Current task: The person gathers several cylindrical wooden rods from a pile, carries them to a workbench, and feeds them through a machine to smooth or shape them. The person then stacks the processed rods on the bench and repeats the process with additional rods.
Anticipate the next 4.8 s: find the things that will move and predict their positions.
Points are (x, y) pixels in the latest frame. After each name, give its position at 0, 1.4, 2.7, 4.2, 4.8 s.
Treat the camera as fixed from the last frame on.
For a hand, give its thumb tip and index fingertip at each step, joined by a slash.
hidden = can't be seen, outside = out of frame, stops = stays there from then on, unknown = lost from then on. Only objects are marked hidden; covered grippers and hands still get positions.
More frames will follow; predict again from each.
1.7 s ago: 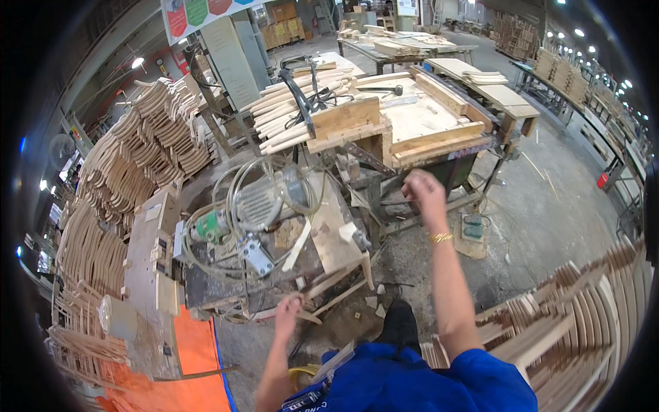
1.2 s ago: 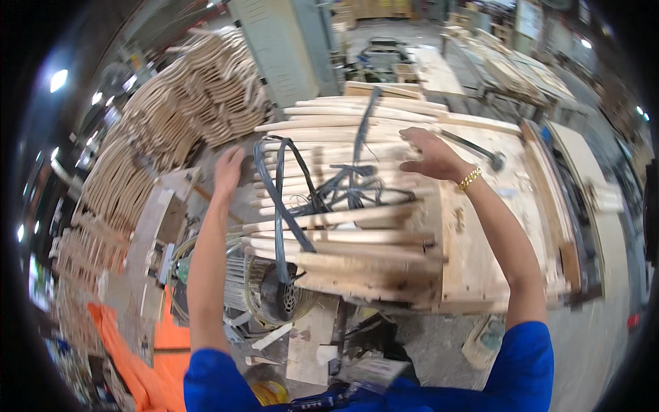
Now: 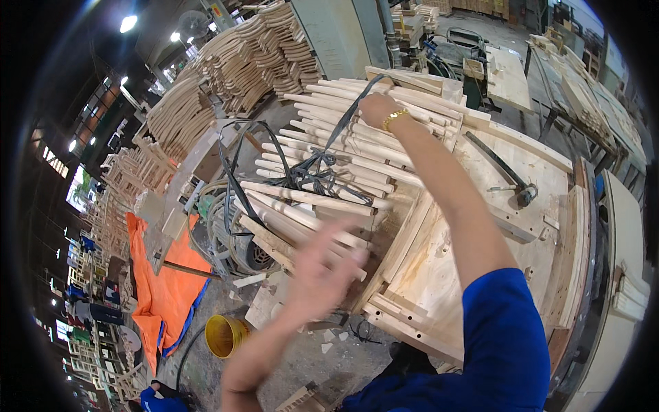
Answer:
bundle of curved wooden rods: (373, 139) (400, 180) (534, 222) (179, 401) (147, 382)
left hand: (350, 246)/(348, 216) (424, 184)/(422, 183) (522, 276)/(508, 212) (176, 403)/(181, 401) (143, 382)/(147, 382)
right hand: (362, 117)/(368, 111) (424, 181)/(427, 154) (510, 278)/(526, 227) (172, 399)/(178, 396) (145, 378)/(149, 379)

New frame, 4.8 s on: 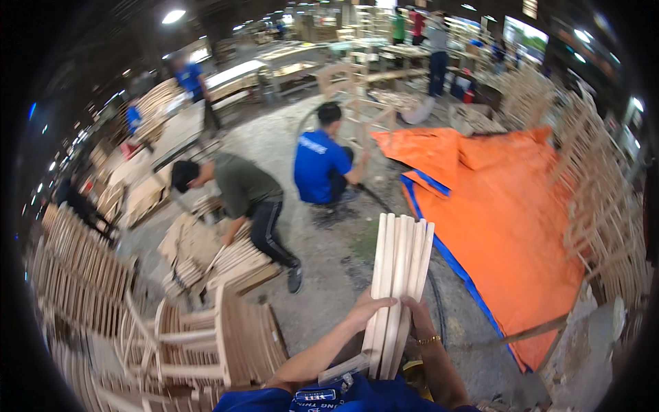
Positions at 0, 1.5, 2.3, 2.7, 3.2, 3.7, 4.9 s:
bundle of curved wooden rods: (396, 294) (528, 136) (553, 122) (559, 119) (569, 117) (583, 128) (620, 171)
left hand: (397, 300)/(395, 288) (528, 133)/(527, 140) (552, 118)/(550, 121) (558, 115)/(558, 117) (569, 114)/(568, 116) (584, 126)/(584, 128) (620, 168)/(620, 171)
right hand: (407, 299)/(402, 291) (534, 133)/(530, 139) (555, 123)/(553, 125) (560, 118)/(559, 120) (571, 117)/(570, 118) (585, 128)/(584, 131) (621, 171)/(620, 174)

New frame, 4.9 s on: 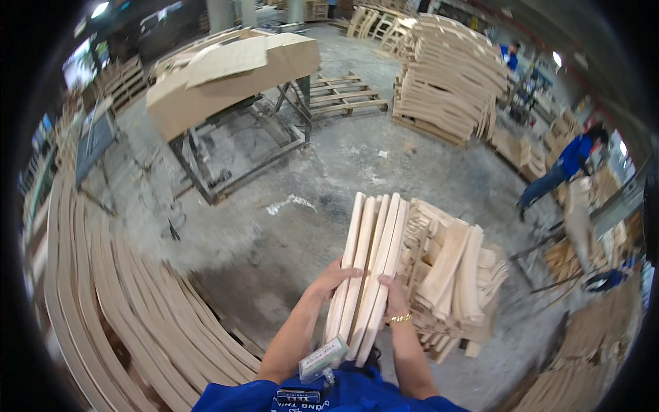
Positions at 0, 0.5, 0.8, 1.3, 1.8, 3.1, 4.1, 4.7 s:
bundle of curved wooden rods: (369, 276) (346, 95) (320, 54) (341, 26) (331, 13) (271, 4) (242, 8) (234, 6)
left hand: (362, 272)/(361, 257) (340, 98)/(335, 102) (301, 74)/(296, 83) (340, 27)/(335, 31) (331, 11)/(326, 15) (274, 4)/(269, 5) (242, 7)/(240, 9) (234, 6)/(232, 7)
right hand: (379, 278)/(378, 266) (354, 87)/(360, 84) (340, 51)/(348, 51) (345, 25)/(349, 25) (334, 10)/(332, 12) (275, 3)/(274, 5) (243, 7)/(243, 9) (235, 6)/(235, 8)

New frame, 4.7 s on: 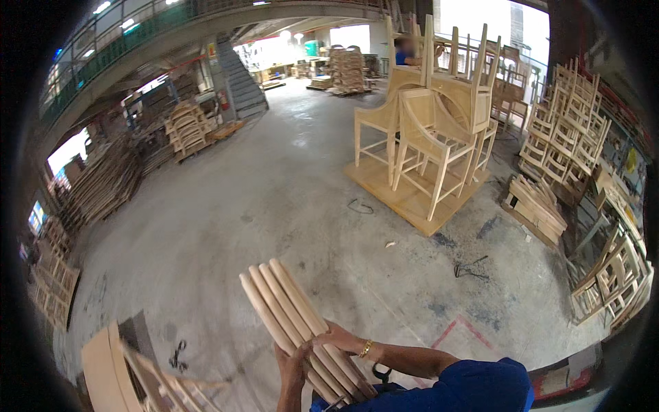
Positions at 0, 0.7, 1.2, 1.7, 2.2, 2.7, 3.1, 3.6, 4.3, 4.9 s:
bundle of curved wooden rods: (304, 332) (279, 159) (292, 121) (268, 108) (284, 96) (275, 90) (282, 84) (277, 82) (269, 79) (262, 77)
left hand: (305, 345)/(290, 333) (282, 165)/(277, 167) (290, 124)/(287, 125) (269, 112)/(264, 114) (284, 97)/(282, 100) (276, 92)/(273, 94) (283, 86)/(281, 88) (278, 82)/(276, 84) (270, 79)/(268, 81) (262, 78)/(260, 79)
right hand: (313, 341)/(311, 325) (286, 168)/(286, 170) (294, 125)/(294, 128) (271, 110)/(268, 114) (287, 98)/(287, 101) (277, 91)/(277, 94) (284, 86)/(284, 88) (279, 83)/(279, 85) (271, 81)/(271, 83) (263, 78)/(263, 80)

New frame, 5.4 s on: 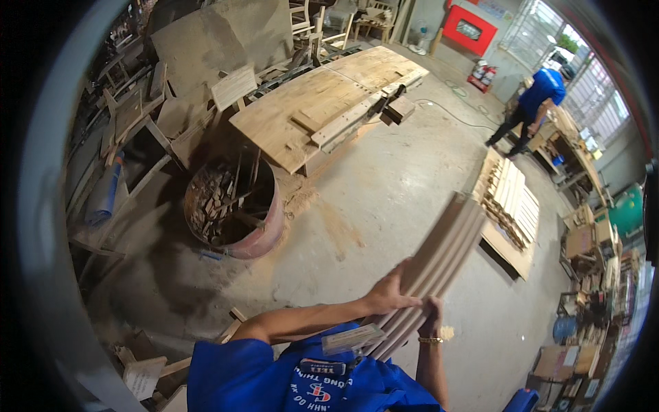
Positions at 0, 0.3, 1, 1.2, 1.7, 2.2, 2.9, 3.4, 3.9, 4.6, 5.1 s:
bundle of curved wooden rods: (427, 276) (455, 180) (399, 68) (386, 64) (386, 68) (382, 70) (383, 72) (384, 56) stops
small bunch of curved wooden rods: hidden hidden hidden hidden hidden hidden (378, 69) (356, 102) (337, 118) stops
left hand: (418, 301)/(409, 255) (455, 179)/(438, 155) (403, 61)/(395, 63) (389, 60)/(378, 65) (386, 62)/(369, 69) (389, 71)/(367, 74) (385, 70)/(382, 73) (353, 103)/(343, 99) (340, 108)/(326, 106) (340, 121)/(333, 119) (310, 141)/(305, 141)
right hand: (433, 297)/(423, 295) (466, 187)/(455, 185) (404, 62)/(400, 66) (390, 57)/(385, 61) (387, 59)/(386, 61) (388, 60)/(387, 57) (386, 61)/(385, 60) (379, 63)/(370, 57) (367, 97)/(357, 92) (361, 105)/(351, 100) (358, 103)/(351, 100)

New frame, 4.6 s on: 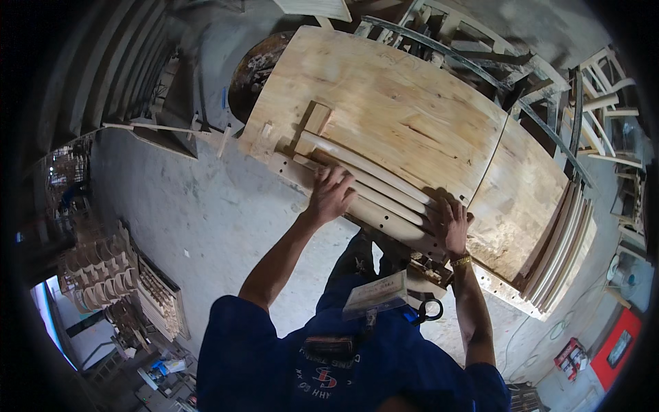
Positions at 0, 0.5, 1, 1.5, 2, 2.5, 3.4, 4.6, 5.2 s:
small bunch of curved wooden rods: (369, 185) (367, 178) (357, 172) (380, 188) (381, 185) (387, 187) (386, 189) (384, 193) (383, 185)
single curved wooden rod: hidden hidden hidden hidden hidden hidden hidden (422, 149) (389, 149)
left hand: (356, 191)/(355, 179) (302, 157)/(301, 150) (317, 167)/(318, 158) (381, 208)/(380, 197) (301, 155)/(299, 148) (296, 156)/(296, 151) (417, 190)/(412, 173) (390, 203)/(395, 176) (389, 205)/(391, 177)
right hand: (437, 216)/(441, 197) (431, 212)/(435, 199) (426, 210)/(427, 196) (454, 212)/(456, 194) (451, 235)/(454, 233) (448, 240)/(448, 236) (455, 235)/(459, 230) (465, 205)/(469, 196) (426, 176)/(424, 158)

